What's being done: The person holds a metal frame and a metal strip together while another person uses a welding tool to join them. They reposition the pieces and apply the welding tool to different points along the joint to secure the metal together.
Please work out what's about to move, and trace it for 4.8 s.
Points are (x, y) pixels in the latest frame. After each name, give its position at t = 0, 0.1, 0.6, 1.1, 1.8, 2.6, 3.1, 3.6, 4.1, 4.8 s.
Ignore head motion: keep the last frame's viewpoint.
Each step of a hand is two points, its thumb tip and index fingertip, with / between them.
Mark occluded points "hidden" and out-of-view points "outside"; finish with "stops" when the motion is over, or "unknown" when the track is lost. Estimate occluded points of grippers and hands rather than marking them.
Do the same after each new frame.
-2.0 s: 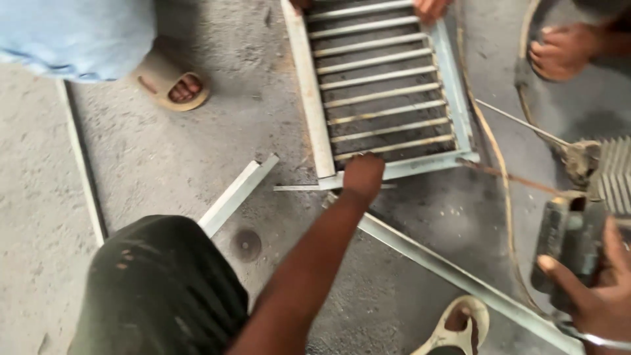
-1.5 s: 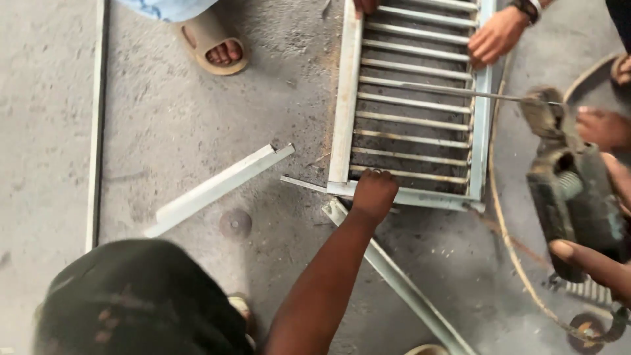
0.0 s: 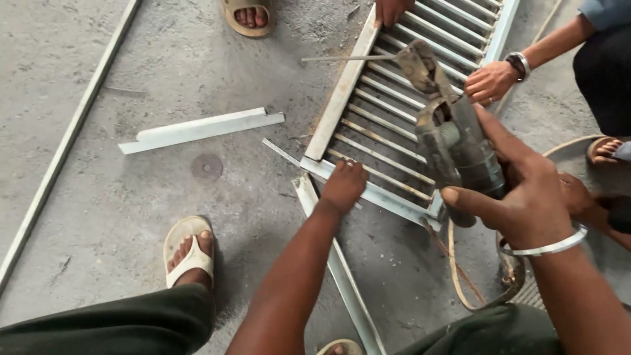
black welding electrode holder with rod: (452, 133) (450, 127) (431, 124) (419, 131) (384, 165) (398, 165) (384, 176) (385, 174) (420, 159) (424, 162)
left hand: (359, 182)/(361, 179) (360, 181)/(362, 179) (360, 180)/(362, 175) (363, 177)/(365, 173) (360, 175)/(364, 171) (359, 190)/(363, 169) (368, 190)/(368, 168) (369, 193)/(368, 169) (370, 197)/(369, 172) (372, 199)/(370, 177)
right hand: (444, 196)/(476, 113) (441, 191)/(475, 107) (427, 187)/(456, 101) (422, 191)/(446, 109) (397, 220)/(404, 145) (402, 218)/(416, 146) (390, 222)/(399, 153) (390, 223)/(402, 154) (425, 214)/(442, 138) (427, 215)/(449, 145)

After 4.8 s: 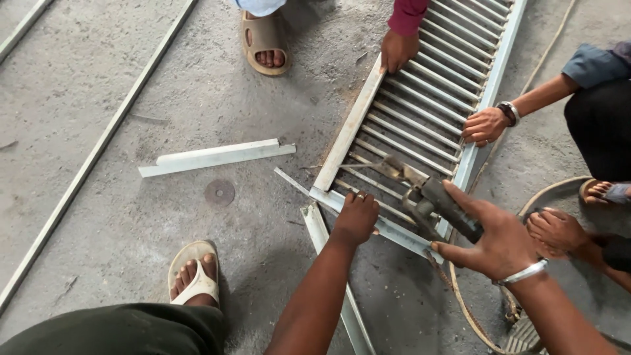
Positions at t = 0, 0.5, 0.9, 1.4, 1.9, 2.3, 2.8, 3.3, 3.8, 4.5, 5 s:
black welding electrode holder with rod: (428, 199) (448, 189) (479, 182) (470, 180) (404, 204) (387, 214) (386, 214) stops
left hand: (376, 233)/(372, 211) (375, 234)/(373, 212) (374, 235)/(372, 211) (375, 235)/(372, 211) (371, 233)/(370, 211) (369, 231)/(369, 208) (369, 231)/(371, 202) (370, 230)/(369, 207) (366, 226)/(368, 207) stops
right hand: (435, 249)/(449, 183) (450, 242)/(470, 172) (478, 235)/(501, 164) (472, 233)/(492, 163) (419, 253)/(421, 184) (402, 257)/(397, 191) (398, 257)/(397, 189) (401, 258)/(399, 191) (395, 257)/(401, 194) (393, 256)/(393, 192) (393, 258)/(393, 193)

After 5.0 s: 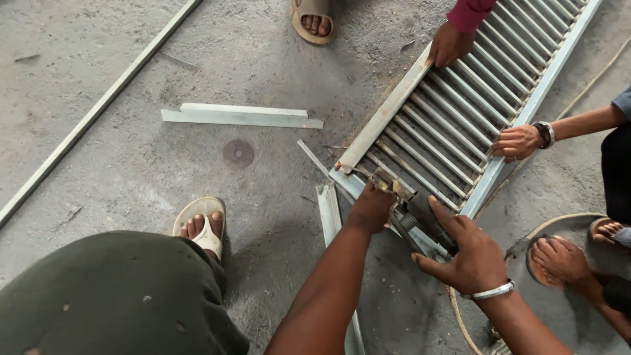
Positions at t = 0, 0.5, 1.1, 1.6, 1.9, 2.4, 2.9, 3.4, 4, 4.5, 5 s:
left hand: (385, 219)/(392, 204) (384, 217)/(392, 203) (380, 217)/(389, 208) (361, 235)/(372, 224) (350, 244)/(361, 233) (383, 222)/(394, 210) (378, 227)/(390, 215) (392, 208)/(404, 194) (370, 219)/(383, 203) (378, 224)/(394, 205) (377, 228)/(395, 207)

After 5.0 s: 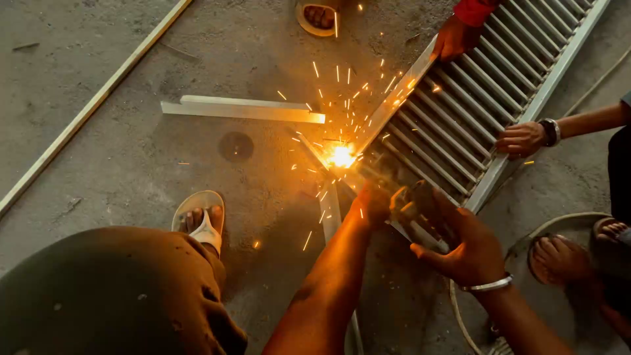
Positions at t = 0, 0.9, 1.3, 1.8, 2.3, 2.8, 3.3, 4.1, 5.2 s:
black welding electrode holder with rod: (416, 207) (530, 231) outside outside outside outside outside (406, 351) (418, 350)
left hand: (385, 218)/(401, 196) (378, 223)/(384, 201) (375, 225)/(387, 206) (364, 226)/(376, 209) (357, 220)/(372, 205) (377, 213)/(385, 209) (367, 226)/(392, 216) (370, 222)/(392, 212) (370, 228)/(393, 214)
right hand: (416, 248)/(441, 186) (512, 296)/(557, 219) outside outside outside outside outside outside outside

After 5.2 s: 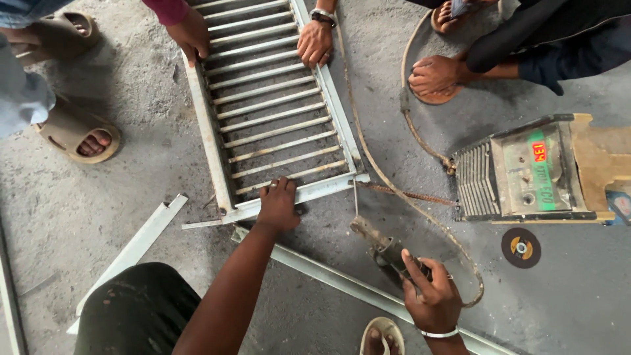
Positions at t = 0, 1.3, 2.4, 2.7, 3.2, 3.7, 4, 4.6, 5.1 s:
black welding electrode holder with rod: (391, 256) (396, 250) (413, 231) (391, 249) (390, 244) (390, 239) stops
left hand: (292, 216)/(292, 189) (293, 212)/(293, 184) (295, 181)/(300, 175) (295, 178)/(299, 174) (292, 175)/(298, 171) (296, 173)/(299, 169) (295, 175)/(299, 170) (298, 174)/(304, 170) (296, 177)/(304, 175)
right hand: (406, 283)/(405, 254) (405, 272)/(417, 244) (418, 256)/(431, 234) (408, 269)/(411, 244) (406, 267)/(410, 240) (406, 262)/(411, 237) (408, 263)/(413, 237) stops

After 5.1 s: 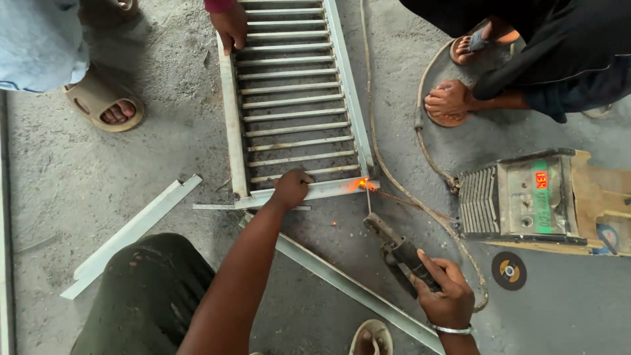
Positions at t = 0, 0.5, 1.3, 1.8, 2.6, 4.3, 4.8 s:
black welding electrode holder with rod: (400, 253) (400, 254) (400, 258) (400, 254) (429, 247) (320, 181) (320, 185)
right hand: (415, 279)/(421, 251) (415, 277)/(421, 252) (414, 279)/(421, 254) (416, 279)/(421, 251) (432, 274)/(448, 249) (328, 218)/(327, 161) (329, 221)/(327, 164)

